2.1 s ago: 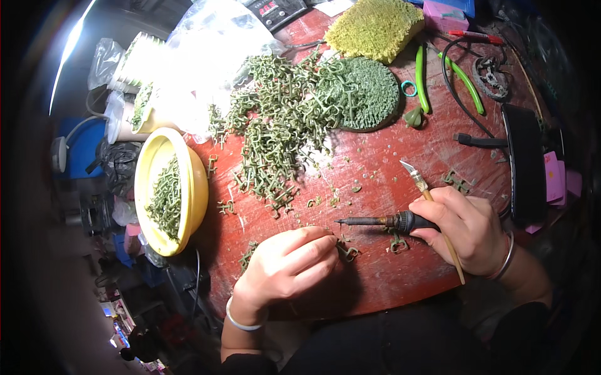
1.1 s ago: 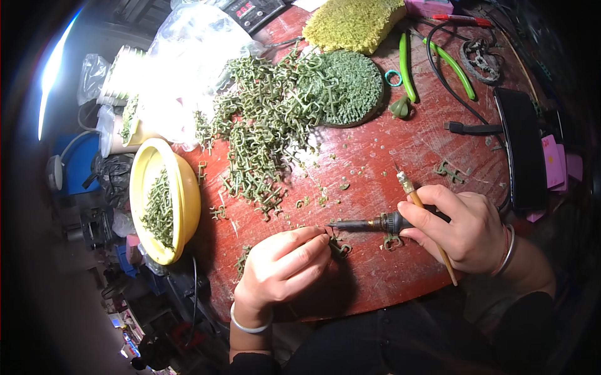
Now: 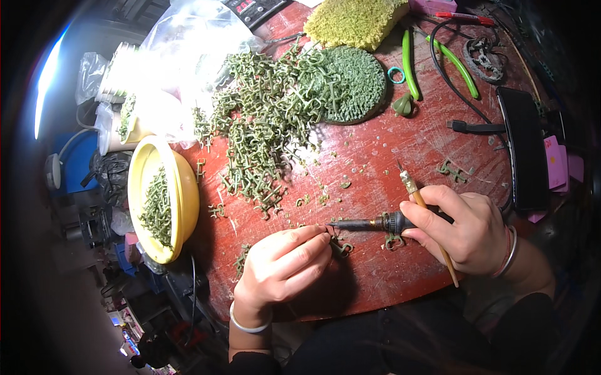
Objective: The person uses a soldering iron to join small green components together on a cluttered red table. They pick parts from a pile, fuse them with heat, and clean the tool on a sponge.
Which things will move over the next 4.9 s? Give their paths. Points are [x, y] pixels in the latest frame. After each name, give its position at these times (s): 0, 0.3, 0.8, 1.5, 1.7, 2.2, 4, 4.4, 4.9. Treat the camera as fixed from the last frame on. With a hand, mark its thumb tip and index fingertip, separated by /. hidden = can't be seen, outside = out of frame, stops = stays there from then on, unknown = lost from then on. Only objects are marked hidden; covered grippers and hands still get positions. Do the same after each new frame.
black soldering iron: [391, 223] [391, 224] [391, 223] [391, 223] [392, 224] [390, 223] [391, 223] [391, 221] [405, 199]
wooden-handled craft knife: [429, 223] [429, 224] [430, 224] [430, 224] [431, 224] [431, 224] [431, 224] [433, 222] [454, 208]
left hand: [323, 259]/[327, 250] [328, 258]/[326, 251] [327, 257]/[325, 250] [327, 258]/[327, 250] [326, 258]/[326, 250] [325, 258]/[326, 250] [330, 259]/[326, 251] [329, 258]/[326, 250] [316, 249]/[321, 242]

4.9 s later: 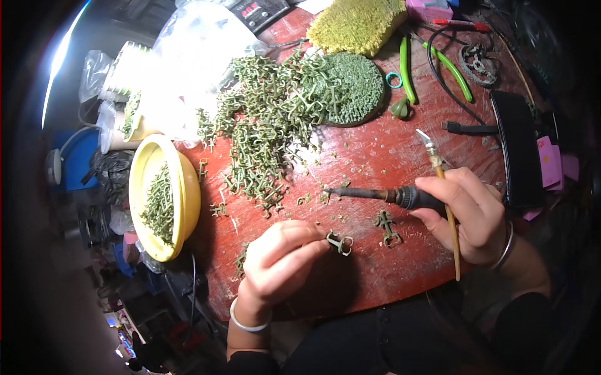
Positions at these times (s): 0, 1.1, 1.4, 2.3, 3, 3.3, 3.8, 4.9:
black soldering iron: [402, 197] [399, 217] [395, 219] [392, 216] [392, 216] [421, 177] [547, 97] [475, 126]
wooden-handled craft knife: [449, 205] [450, 208] [447, 209] [443, 207] [444, 208] [465, 186] [544, 143] [508, 139]
small green component: [339, 243] [323, 217] [322, 217] [324, 215] [325, 216] [322, 220] [312, 220] [320, 222]
left hand: [316, 246]/[321, 239] [321, 229]/[320, 212] [320, 230]/[320, 213] [320, 229]/[319, 213] [322, 232]/[319, 213] [321, 234]/[318, 214] [312, 229]/[306, 210] [318, 236]/[316, 213]
right hand: [420, 211]/[424, 181] [417, 218]/[422, 190] [415, 219]/[420, 194] [412, 218]/[417, 194] [412, 218]/[417, 193] [434, 181]/[442, 158] [532, 123]/[527, 94] [494, 120]/[496, 106]

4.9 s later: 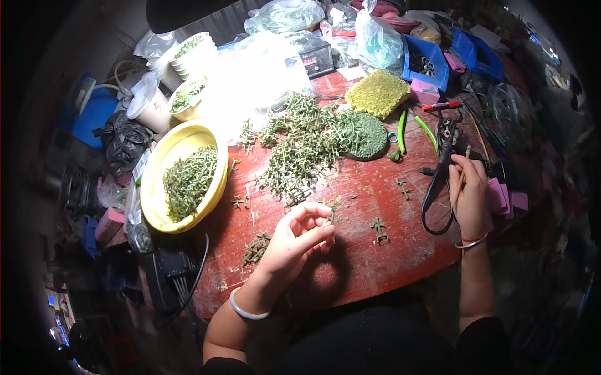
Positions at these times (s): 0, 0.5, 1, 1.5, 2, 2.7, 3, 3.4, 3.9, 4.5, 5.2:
wooden-handled craft knife: [462, 178] [391, 194] [397, 215] [402, 210] [402, 211] [404, 210] [403, 212] [403, 212] [405, 215] stops
small green component: [332, 219] [332, 220] [328, 225] [340, 235] [341, 236] [343, 238] stops
left hand: [330, 229]/[328, 214] [332, 230]/[329, 210] [328, 236]/[322, 212] [333, 242]/[339, 228] [333, 243]/[341, 230] [334, 244]/[341, 233] stops
right hand: [453, 166]/[455, 158] [377, 186]/[361, 173] [363, 218]/[358, 211] [374, 221]/[367, 216] [373, 222]/[368, 219] [373, 222]/[370, 218] [371, 224]/[368, 220] stops

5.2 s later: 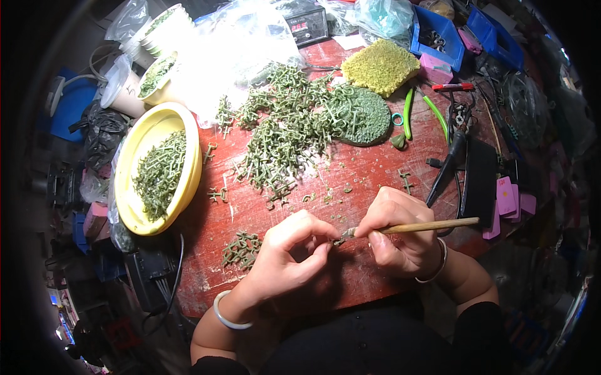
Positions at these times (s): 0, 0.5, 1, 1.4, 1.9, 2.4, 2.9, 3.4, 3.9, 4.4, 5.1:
wooden-handled craft knife: [410, 228] [410, 229] [410, 230] [407, 232] [410, 228] [409, 226] [409, 234] [409, 235] [406, 239] [406, 238] [375, 232]
small green component: [337, 242] [338, 242] [338, 241] [339, 241] [337, 241] [337, 242] [337, 241] [336, 242] [336, 242] [337, 241] [318, 231]
right hand: [369, 236]/[367, 232] [367, 237]/[365, 233] [368, 238]/[366, 234] [365, 237]/[362, 234] [371, 234]/[368, 232] [367, 233]/[365, 229] [369, 238]/[362, 233] [367, 237]/[361, 232] [364, 239]/[362, 233] [365, 238]/[361, 233] [353, 218]/[351, 203]

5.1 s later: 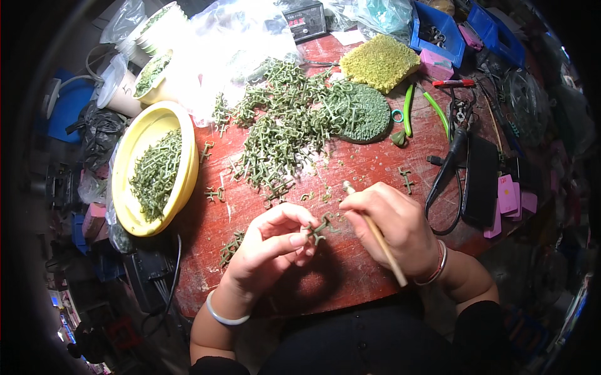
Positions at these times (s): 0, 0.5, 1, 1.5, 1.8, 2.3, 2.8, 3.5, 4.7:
wooden-handled craft knife: [375, 232] [358, 231] [363, 233] [366, 225] [365, 226] [362, 234] [366, 232] [356, 240] [355, 243]
small green component: [316, 231] [329, 234] [324, 232] [328, 231] [330, 231] [330, 230] [324, 226] [320, 239] hidden
left hand: [302, 238]/[310, 221] [302, 244]/[310, 228] [306, 229]/[304, 221] [325, 242]/[319, 230] [318, 237]/[320, 227] [319, 240]/[321, 229] [294, 212]/[311, 208] [305, 219]/[321, 223] [322, 240]/[323, 240]
right hand: [353, 217]/[351, 203] [346, 235]/[343, 217] [346, 228]/[341, 217] [349, 226]/[346, 211] [349, 227]/[345, 213] [341, 237]/[344, 226] [343, 236]/[344, 223] [339, 252]/[343, 236] [336, 256]/[343, 241]

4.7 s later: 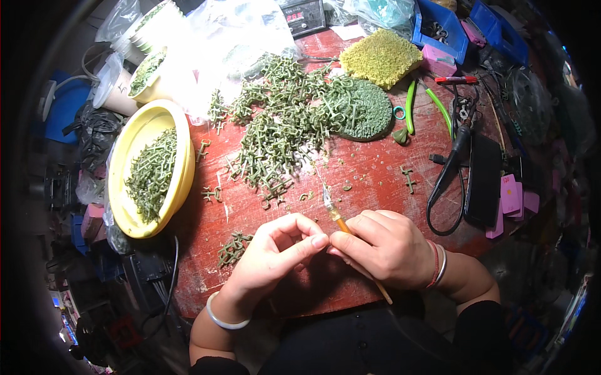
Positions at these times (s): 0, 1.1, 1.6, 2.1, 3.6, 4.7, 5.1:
wooden-handled craft knife: [355, 244] [354, 246] [354, 246] [358, 245] [373, 221] [391, 223] [373, 235]
bunch of green components: [267, 157] [267, 157] [267, 157] [267, 157] [319, 184] stops
left hand: [321, 241]/[322, 241] [286, 209]/[288, 188] [286, 208]/[286, 183] [298, 216]/[293, 193] [317, 235]/[323, 212] [310, 224]/[298, 191] [318, 244]/[324, 218]
right hand: [336, 257]/[343, 242] [349, 257]/[344, 242] [349, 257]/[347, 244] [349, 252]/[346, 238] [350, 217]/[355, 208] [365, 215]/[370, 212] [352, 235]/[352, 226]

